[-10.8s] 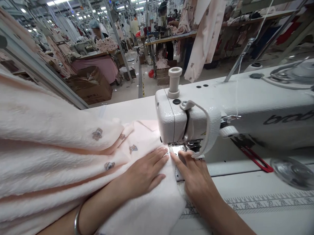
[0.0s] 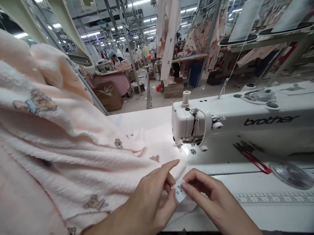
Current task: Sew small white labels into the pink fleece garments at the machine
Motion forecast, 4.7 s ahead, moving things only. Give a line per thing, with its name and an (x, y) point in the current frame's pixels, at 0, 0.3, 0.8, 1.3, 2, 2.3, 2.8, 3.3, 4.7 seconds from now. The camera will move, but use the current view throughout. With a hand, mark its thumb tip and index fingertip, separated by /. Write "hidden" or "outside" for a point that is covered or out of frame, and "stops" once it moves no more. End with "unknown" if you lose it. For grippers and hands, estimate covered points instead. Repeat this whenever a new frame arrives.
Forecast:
pink fleece garment with bears: (78, 160) (78, 160) (98, 161) (113, 160) (119, 159) (118, 159) (117, 161) (117, 160) (118, 151)
small white label: (180, 191) (179, 186) (186, 160) (187, 158) (187, 165) (186, 165) (187, 164) (187, 164) (180, 149)
left hand: (174, 190)/(178, 163) (182, 183)/(175, 187) (181, 158)/(178, 162) (184, 156)/(181, 161) (184, 162)/(182, 166) (184, 162)/(182, 166) (185, 189)/(189, 169) (184, 189)/(189, 171) (176, 165)/(179, 154)
right hand: (183, 183)/(183, 186) (182, 180)/(185, 189) (195, 193)/(189, 185) (194, 178)/(195, 177) (194, 181)/(191, 167) (194, 181)/(190, 168) (194, 180)/(191, 168) (195, 179)/(190, 165) (188, 162)/(184, 153)

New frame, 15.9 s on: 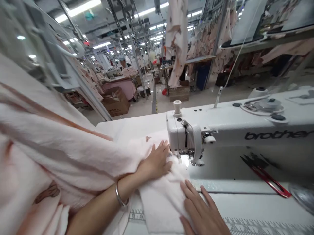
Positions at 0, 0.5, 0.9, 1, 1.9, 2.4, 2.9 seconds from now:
pink fleece garment with bears: (81, 160) (25, 187) (25, 187) (25, 187) (111, 168) (123, 163) (125, 162)
small white label: hidden (77, 90) (146, 144) (180, 190) (179, 172) (185, 170) (185, 170)
left hand: (173, 164)/(175, 156) (80, 95)/(78, 92) (146, 146)/(140, 149) (183, 199)/(173, 199) (178, 167)/(177, 170) (183, 168)/(183, 170) (180, 168)/(180, 170)

